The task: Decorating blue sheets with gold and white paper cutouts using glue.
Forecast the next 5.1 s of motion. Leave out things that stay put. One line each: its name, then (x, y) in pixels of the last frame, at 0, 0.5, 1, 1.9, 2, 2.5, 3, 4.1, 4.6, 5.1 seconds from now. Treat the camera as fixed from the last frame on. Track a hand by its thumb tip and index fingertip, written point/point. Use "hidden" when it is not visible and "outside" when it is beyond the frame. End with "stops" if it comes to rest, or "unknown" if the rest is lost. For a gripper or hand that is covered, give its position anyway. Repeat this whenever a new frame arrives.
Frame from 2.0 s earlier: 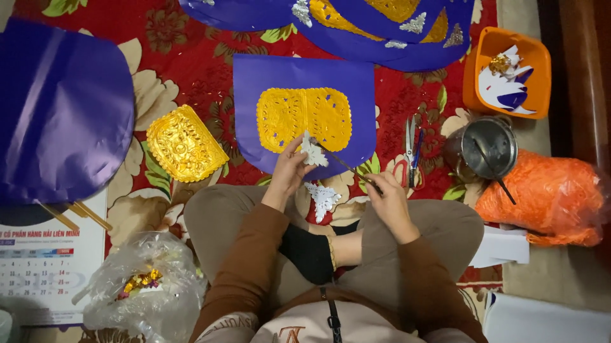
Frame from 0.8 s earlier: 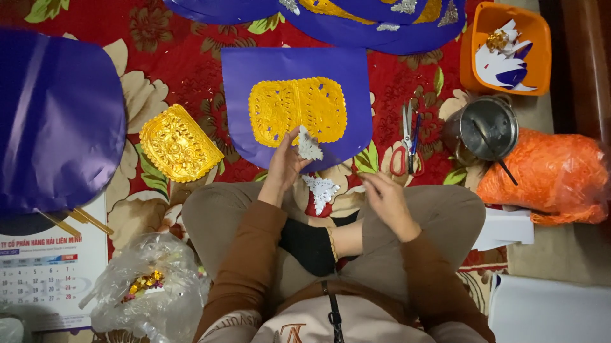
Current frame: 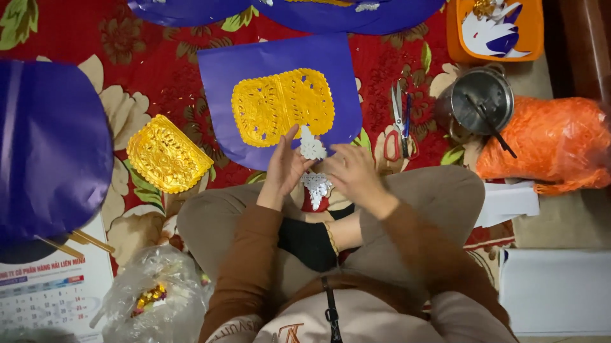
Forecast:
silver paper cutout: (311, 145) (307, 141) (322, 131) (352, 117) stops
left hand: (281, 137)/(296, 125) (278, 140)/(292, 130) (321, 131)/(319, 130) (346, 134)/(342, 131) (346, 136)/(343, 131) (341, 139)/(346, 132) (334, 145)/(341, 137) (336, 145)/(343, 138) (308, 160)/(314, 152) (286, 178)/(285, 171)
right hand: (325, 173)/(323, 157) (315, 152)/(313, 151) (328, 143)/(331, 132) (357, 117)/(360, 115) (358, 120)/(360, 117) (359, 119)/(362, 117) (358, 108)/(366, 101) (350, 96)/(351, 97) (339, 132)/(346, 126) (355, 144)/(354, 139)

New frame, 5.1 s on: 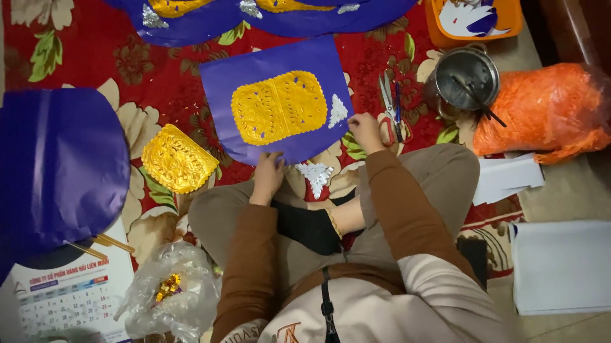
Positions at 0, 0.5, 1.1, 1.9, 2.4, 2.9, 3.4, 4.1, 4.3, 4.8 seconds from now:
silver paper cutout: hidden hidden hidden (330, 146) (369, 127) hidden hidden (382, 137) stops
stack of silver paper cutouts: (315, 176) (315, 176) (320, 162) (326, 166) (335, 155) (335, 154) (335, 158) (343, 170) stops
thin dark glue stick: (479, 98) (479, 98) (479, 98) (479, 98) (479, 98) (479, 98) (479, 98) (482, 72) (496, 73) (475, 105)
left hand: (283, 160)/(282, 155) (312, 167)/(313, 158) (325, 170)/(326, 167) (322, 154)/(316, 151) (333, 168)/(325, 154) (321, 166)/(319, 159) (323, 163)/(321, 161) (329, 159)/(325, 154) (329, 158)/(324, 153) (326, 146)/(326, 142)
right hand: (349, 127)/(348, 122) (363, 139)/(382, 136) (378, 144)/(378, 143) (331, 154)/(322, 138) (373, 128)/(381, 108) (361, 131)/(363, 124) (355, 135)/(355, 128) (475, 87)/(481, 87) (500, 87)/(502, 91) (480, 133)/(474, 122)

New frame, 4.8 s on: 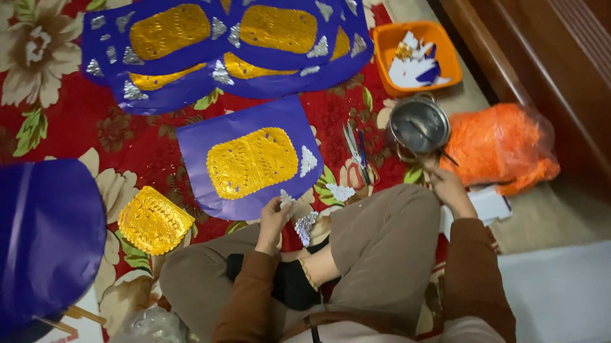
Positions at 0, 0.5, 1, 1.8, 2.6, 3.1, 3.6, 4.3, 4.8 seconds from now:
silver paper cutout: (286, 199) (261, 193) (257, 194) (270, 194) (253, 185) (244, 185) (252, 188) (255, 186) (258, 190)
thin dark glue stick: (418, 157) (412, 154) (312, 198) (305, 181) (306, 206) (317, 197) (308, 192) (298, 202) (387, 159)
left hand: (290, 203)/(290, 199) (263, 188)/(261, 180) (260, 192)/(258, 179) (272, 197)/(259, 176) (251, 187)/(252, 173) (243, 186)/(241, 172) (250, 188)/(251, 174) (237, 187)/(246, 187) (243, 185)/(258, 180)
right hand: (431, 180)/(425, 170) (422, 159)/(414, 158) (341, 217)/(332, 211) (328, 202)/(321, 195) (327, 222)/(321, 217) (336, 217)/(330, 213) (325, 212)/(319, 205) (322, 216)/(315, 212) (381, 168)/(380, 165)

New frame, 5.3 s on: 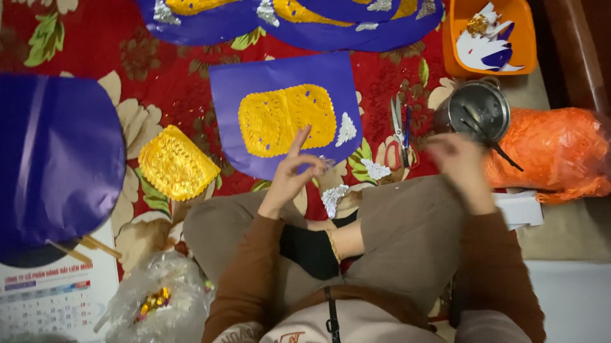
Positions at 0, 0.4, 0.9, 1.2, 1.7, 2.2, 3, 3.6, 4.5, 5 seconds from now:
silver paper cutout: (323, 164) (328, 139) (336, 78) (332, 75) stops
left hand: (323, 171)/(325, 167) (321, 154)/(337, 154) (322, 178)/(326, 165) (321, 183)/(322, 171) (322, 180)/(322, 168) (322, 178)/(318, 171) (319, 183)/(316, 175) (318, 175)/(317, 167) (318, 177)/(314, 174) (317, 184)/(314, 182)
right hand: (429, 148)/(430, 138) (337, 146)/(337, 145) (345, 82)/(343, 79) (338, 77)/(337, 75) (336, 74)/(338, 74) (326, 42)/(330, 23) (331, 33)/(338, 8) (357, 77)/(356, 75) (333, 194)/(333, 194) (334, 209)/(339, 205)

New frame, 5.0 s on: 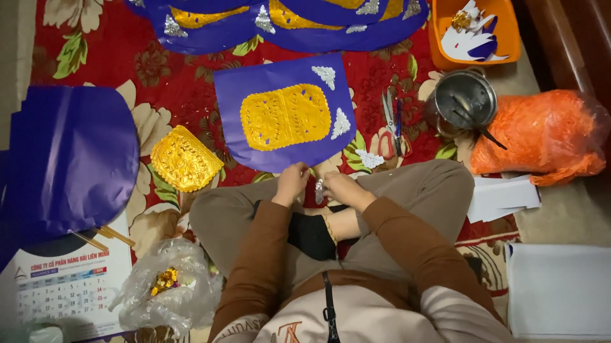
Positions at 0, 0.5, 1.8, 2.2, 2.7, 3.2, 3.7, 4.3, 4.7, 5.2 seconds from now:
silver paper cutout: hidden (328, 153) (329, 146) (319, 147) (315, 149) (310, 147) (309, 145) (305, 136) (297, 134) (302, 139)
thin dark glue stick: (473, 123) (473, 123) (451, 116) (443, 123) (437, 114) (344, 146) (344, 147) (338, 163) (341, 167) (336, 151)
left hand: (309, 172)/(307, 170) (325, 159)/(322, 152) (330, 147)/(332, 136) (316, 145)/(322, 142) (308, 142)/(312, 135) (305, 142)/(308, 127) (293, 135)/(306, 126) (297, 138)/(301, 122) (289, 136)/(290, 120) (294, 139)/(296, 122)
right hand: (325, 194)/(330, 190) (331, 158)/(333, 154) (460, 139)/(461, 129) (449, 137)/(451, 136) (443, 122)/(448, 108) (373, 167)/(367, 159) (371, 166)/(363, 156) (362, 173)/(356, 168) (372, 183)/(364, 177) (360, 167)/(352, 159)

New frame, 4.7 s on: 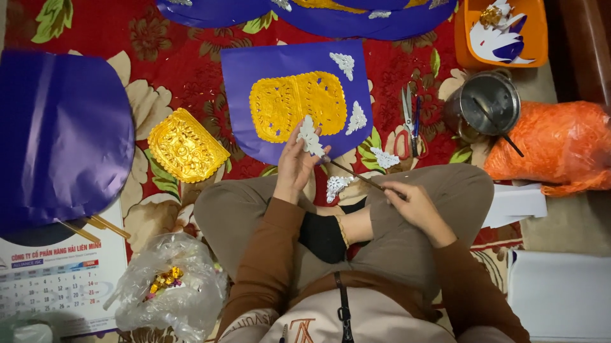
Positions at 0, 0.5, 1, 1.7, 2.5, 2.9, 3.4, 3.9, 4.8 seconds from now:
silver paper cutout: (310, 137) (341, 135) (400, 126) (392, 127) (236, 91) (161, 6) outside outside outside
thin dark glue stick: (355, 174) (353, 158) (414, 121) (467, 114) (477, 134) stops
left hand: (302, 140)/(303, 121) (307, 143)/(310, 124) (318, 147)/(322, 128) (320, 144)/(324, 134) (275, 125)/(289, 117) (241, 97)/(240, 100) (232, 81)/(229, 88) (233, 82)/(229, 89) (236, 86)/(224, 88)
right hand: (389, 194)/(381, 187) (379, 177)/(372, 168) (428, 151)/(425, 143) (458, 148)/(465, 126) (298, 137)/(297, 135) (250, 76)/(252, 75) (242, 60)/(247, 59) (243, 63)/(249, 60) (208, 53)/(200, 32)

